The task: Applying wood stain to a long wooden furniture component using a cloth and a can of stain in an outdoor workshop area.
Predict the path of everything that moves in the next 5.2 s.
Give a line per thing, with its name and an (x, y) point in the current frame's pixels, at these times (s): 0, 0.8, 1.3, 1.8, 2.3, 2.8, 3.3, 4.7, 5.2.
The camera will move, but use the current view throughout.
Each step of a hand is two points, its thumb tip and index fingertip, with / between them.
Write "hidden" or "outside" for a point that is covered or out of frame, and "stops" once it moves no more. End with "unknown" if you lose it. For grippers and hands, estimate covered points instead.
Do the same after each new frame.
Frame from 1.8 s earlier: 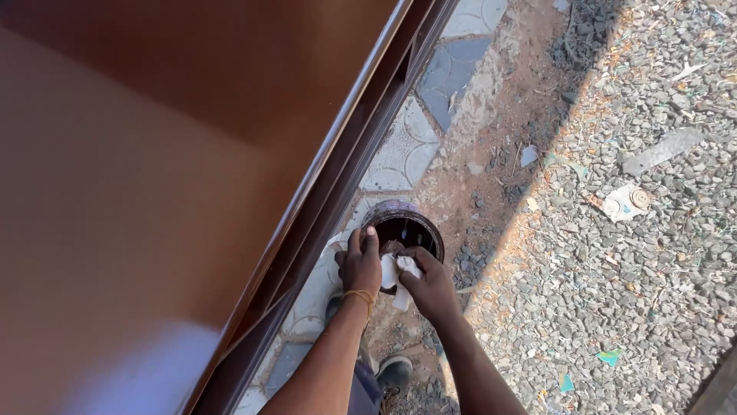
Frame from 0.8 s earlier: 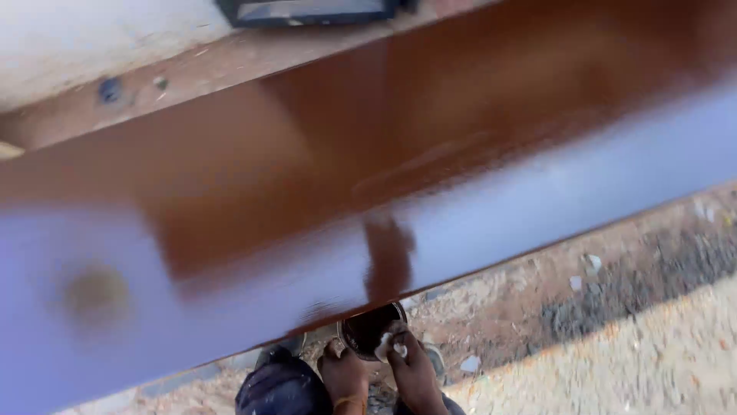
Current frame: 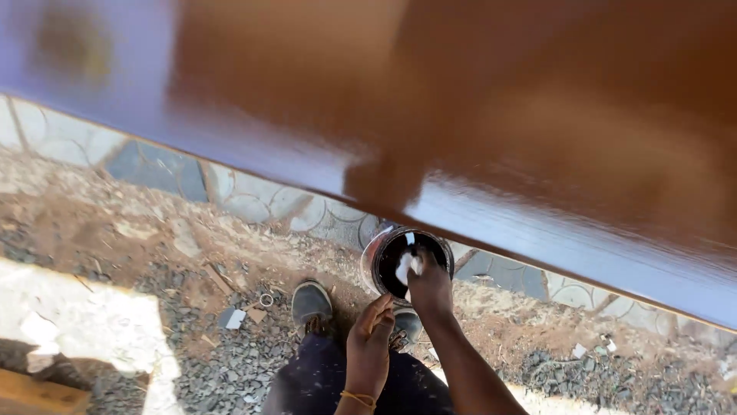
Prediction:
stain-soaked white cloth: (409, 265) (407, 271) (406, 280) (405, 274) (411, 279) (428, 296) hidden (583, 84) (713, 127)
left hand: (390, 315)/(390, 295) (364, 289)/(365, 280) (361, 289)/(371, 288) (355, 286)/(369, 284) (350, 287)/(370, 285) (345, 308)/(364, 303) (430, 357)/(436, 340) (537, 6)/(539, 34) outside
right hand: (411, 266)/(417, 249) (416, 260)/(412, 266) (408, 263)/(407, 268) (400, 260)/(414, 261) (408, 260)/(412, 270) (430, 277)/(420, 287) unknown

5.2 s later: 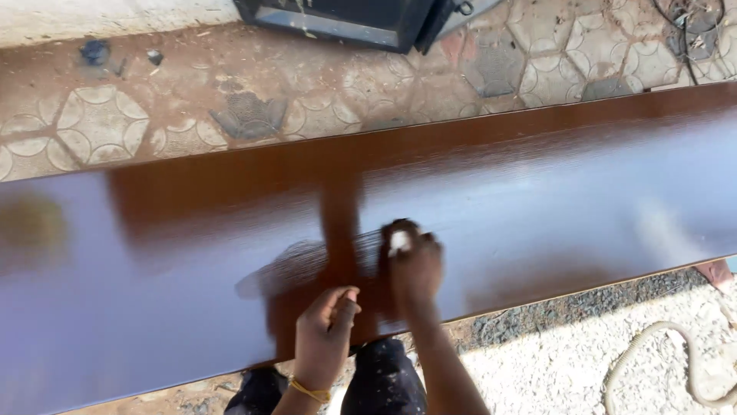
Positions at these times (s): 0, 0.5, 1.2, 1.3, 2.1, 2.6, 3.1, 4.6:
stain-soaked white cloth: (400, 239) (498, 219) (294, 252) (362, 237) (346, 236) (259, 276) (485, 230) (331, 348)
left hand: (351, 301)/(357, 295) (386, 289)/(392, 284) (282, 293)/(287, 278) (351, 283)/(356, 268) (298, 291)/(306, 288) (241, 297)/(248, 293) (501, 260)/(493, 251) outside
right hand: (404, 260)/(399, 232) (495, 214)/(503, 217) (296, 264)/(299, 244) (364, 251)/(360, 227) (348, 236)/(354, 226) (259, 281)/(264, 270) (484, 239)/(485, 226) (336, 354)/(335, 339)

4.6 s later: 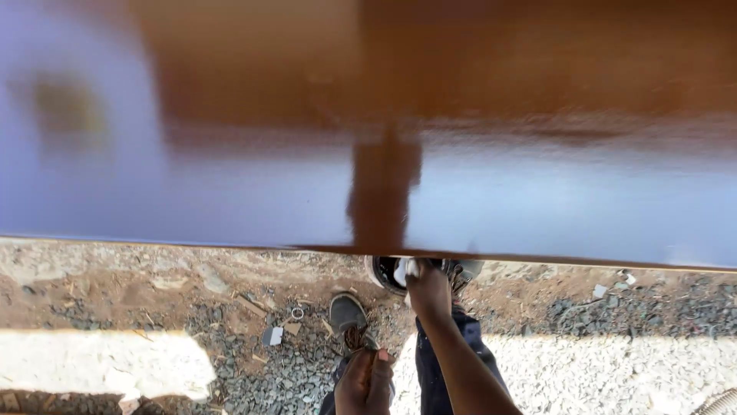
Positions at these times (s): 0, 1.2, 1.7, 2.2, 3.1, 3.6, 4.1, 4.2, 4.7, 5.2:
stain-soaked white cloth: (407, 271) (423, 274) (412, 277) (425, 313) (607, 262) (250, 253) (515, 232) (595, 235) outside (649, 306)
left hand: (384, 356)/(393, 369) (383, 298)/(383, 287) (364, 280)/(363, 270) (343, 327)/(367, 338) (329, 347)/(356, 370) (205, 402)/(251, 414) (396, 342)/(421, 375) (462, 334)/(480, 368) (718, 328)/(725, 362) (574, 348)/(588, 374)
right hand: (412, 279)/(413, 261) (430, 257)/(433, 265) (419, 262)/(414, 266) (440, 305)/(425, 298) (593, 256)/(610, 266) (267, 256)/(278, 244) (524, 255)/(515, 218) (607, 258)/(595, 220) outside (667, 294)/(641, 282)

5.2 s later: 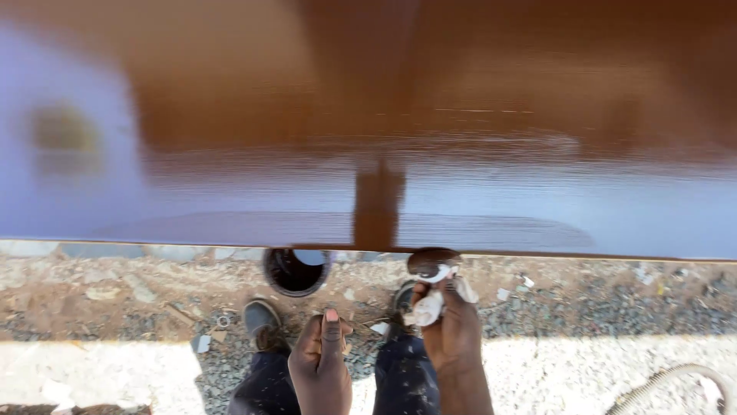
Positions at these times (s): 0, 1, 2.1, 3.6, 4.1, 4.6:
stain-soaked white cloth: (435, 286) (148, 253) (309, 285) (295, 270) stops
left hand: (329, 313)/(350, 336) (25, 355)/(54, 361) (246, 302)/(262, 297) (270, 289)/(281, 286) (277, 288)/(286, 285) (279, 290)/(292, 289)
right hand: (443, 274)/(436, 267) (146, 244)/(152, 249) (314, 280)/(312, 274) (289, 267)/(296, 264) (286, 275)/(291, 275) (297, 272)/(297, 268)

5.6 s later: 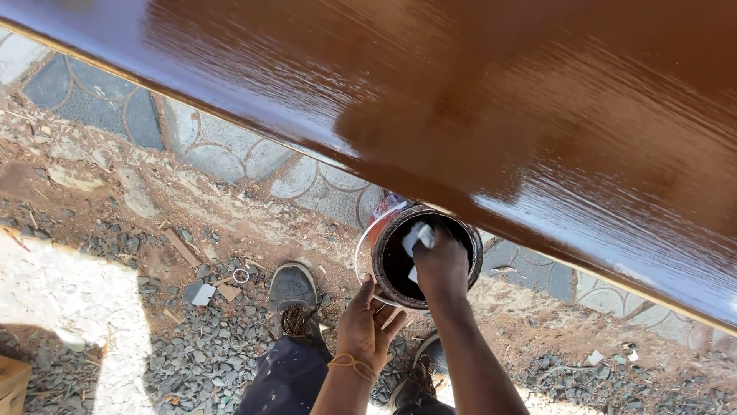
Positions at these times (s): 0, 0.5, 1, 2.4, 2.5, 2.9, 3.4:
stain-soaked white cloth: (419, 242) (412, 241) (432, 268) (420, 242) (419, 240) (423, 262) (416, 260)
left hand: (371, 278)/(384, 286) (368, 273)/(375, 279) (385, 301)/(389, 270) (396, 302)/(399, 281) (397, 295)/(396, 284) (390, 282)/(384, 260) (389, 298)/(391, 266)
right hand: (420, 245)/(421, 243) (416, 240)/(416, 244) (440, 259)/(442, 260) (419, 235)/(429, 239) (420, 235)/(427, 242) (429, 248)/(427, 254) (410, 244)/(414, 242)

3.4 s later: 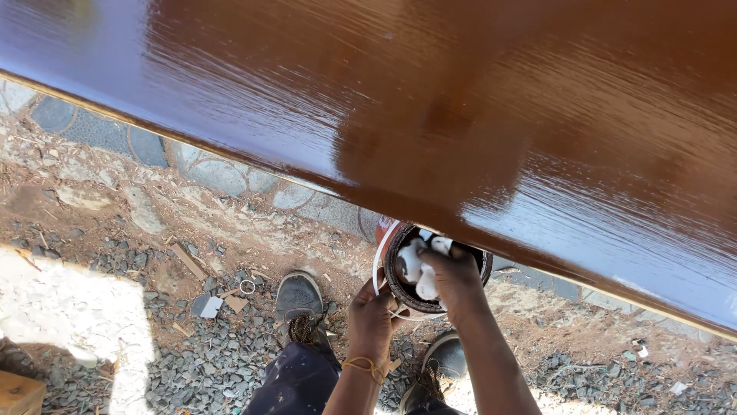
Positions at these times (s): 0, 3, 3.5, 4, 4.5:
stain-soaked white cloth: (421, 264) outside outside outside outside
open can of wood stain: (435, 264) outside outside outside outside
left hand: (396, 302)/(396, 271) outside outside outside outside
right hand: (415, 248)/(419, 246) outside outside outside outside

